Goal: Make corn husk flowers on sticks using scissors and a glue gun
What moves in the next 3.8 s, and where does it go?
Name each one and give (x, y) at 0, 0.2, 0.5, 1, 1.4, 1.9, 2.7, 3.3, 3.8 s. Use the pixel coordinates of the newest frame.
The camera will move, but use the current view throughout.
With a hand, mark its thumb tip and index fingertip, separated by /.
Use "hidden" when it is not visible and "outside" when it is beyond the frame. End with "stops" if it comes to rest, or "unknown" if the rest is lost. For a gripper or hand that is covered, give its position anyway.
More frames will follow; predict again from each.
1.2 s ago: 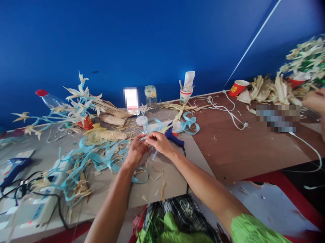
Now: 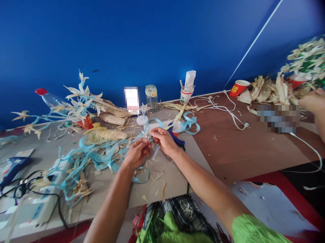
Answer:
left hand: (148, 141)/(148, 143) (148, 140)/(147, 142) (146, 138)/(145, 141) (142, 137)/(141, 139) (147, 139)/(146, 142) (145, 138)/(146, 141) (149, 140)/(149, 143) (150, 141)/(149, 140) (148, 140)/(148, 146)
right hand: (152, 133)/(151, 134) (149, 134)/(149, 135) (148, 137)/(149, 140) (145, 143)/(146, 145) (147, 139)/(148, 141) (146, 140)/(142, 136) (148, 135)/(150, 140) stops

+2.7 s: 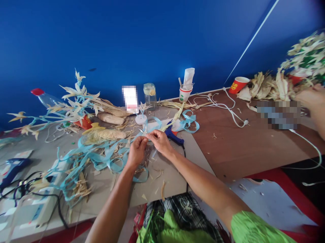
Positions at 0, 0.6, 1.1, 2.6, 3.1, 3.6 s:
left hand: (148, 139)/(148, 143) (149, 140)/(148, 140) (146, 139)/(147, 146) (142, 138)/(142, 139) (142, 138)/(141, 139) (135, 136)/(137, 140)

